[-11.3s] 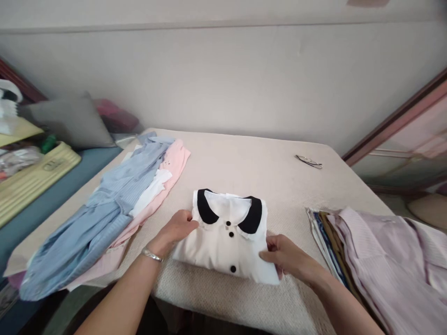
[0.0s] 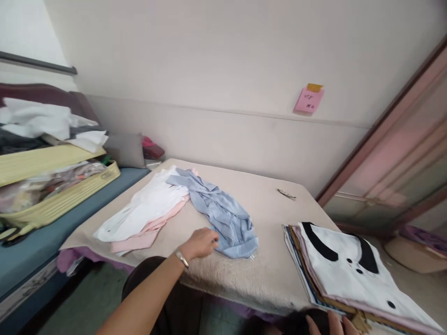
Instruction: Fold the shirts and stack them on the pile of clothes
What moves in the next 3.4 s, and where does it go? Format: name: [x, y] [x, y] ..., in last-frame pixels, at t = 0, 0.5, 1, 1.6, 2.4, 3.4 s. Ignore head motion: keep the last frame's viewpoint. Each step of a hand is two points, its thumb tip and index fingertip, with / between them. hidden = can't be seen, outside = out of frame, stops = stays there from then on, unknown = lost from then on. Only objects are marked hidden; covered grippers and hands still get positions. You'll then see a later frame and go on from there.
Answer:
left hand: [217, 244]/[217, 247] [226, 229]/[233, 230] [212, 229]/[214, 233] [211, 216]/[206, 219] [201, 213]/[196, 214] [203, 213]/[200, 216]

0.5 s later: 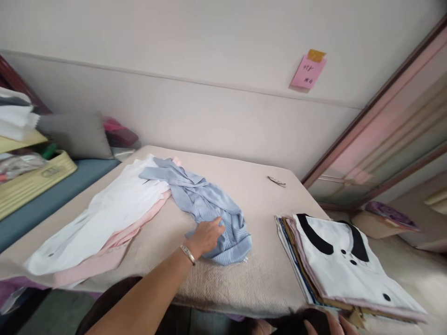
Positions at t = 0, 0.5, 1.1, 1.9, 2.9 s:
left hand: [214, 232]/[222, 231] [197, 235]/[200, 239] [195, 223]/[188, 226] [183, 214]/[176, 217] [185, 215]/[182, 217]

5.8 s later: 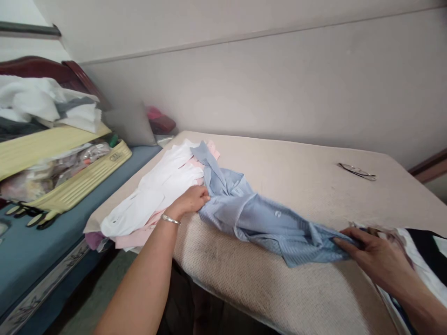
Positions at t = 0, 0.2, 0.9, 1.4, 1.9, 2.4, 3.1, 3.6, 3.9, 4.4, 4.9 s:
light blue striped shirt: [255, 214] [253, 217] [249, 214] [250, 216] [249, 216] [250, 217] [257, 215] [254, 220] [263, 247] hidden [365, 314]
left hand: [209, 196]/[205, 200] [206, 200]/[204, 203] [256, 242]/[257, 238] [240, 221]/[239, 215] [243, 214]/[239, 218] [243, 218]/[242, 221] [242, 211]/[235, 213] [226, 206]/[222, 211] [188, 208]/[189, 215] unknown

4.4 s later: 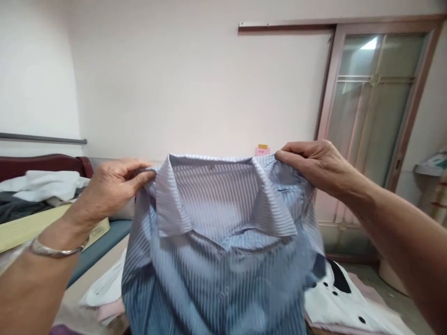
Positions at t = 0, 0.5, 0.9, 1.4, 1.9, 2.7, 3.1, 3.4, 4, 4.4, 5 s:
light blue striped shirt: [222, 261] [232, 249] [235, 189] [232, 247] [230, 246] [233, 251] [232, 244] [230, 244] [230, 247] [228, 255] [228, 263]
left hand: [156, 173]/[154, 173] [198, 174]/[196, 181] [202, 182]/[202, 187] [204, 257]/[204, 262] [211, 264]/[210, 263] [209, 275]/[213, 271] [207, 255]/[210, 255] [207, 255]/[209, 254] [208, 253]/[209, 254] [205, 281]/[200, 281] [188, 256]/[186, 258]
right hand: [277, 154]/[286, 169] [267, 172]/[270, 177] [278, 178]/[277, 182] [263, 266]/[263, 270] [247, 280]/[247, 277] [256, 303]/[249, 288] [252, 267]/[250, 267] [254, 274]/[251, 274] [248, 283]/[248, 280] [246, 313]/[250, 306] [249, 305]/[249, 299]

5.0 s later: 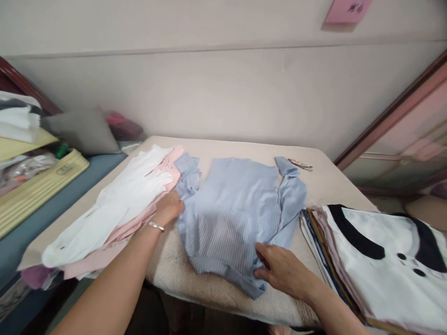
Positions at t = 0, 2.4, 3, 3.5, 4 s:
light blue striped shirt: [234, 214] [222, 198] [227, 214] [224, 217] [224, 216]
left hand: [179, 203]/[178, 203] [272, 177]/[268, 170] [263, 278]/[268, 268] [276, 293]/[284, 267] [283, 297]/[284, 278]
right hand: [261, 269]/[262, 264] [252, 260]/[249, 261] [281, 221]/[281, 226] [297, 183]/[298, 181] [288, 159]/[290, 162]

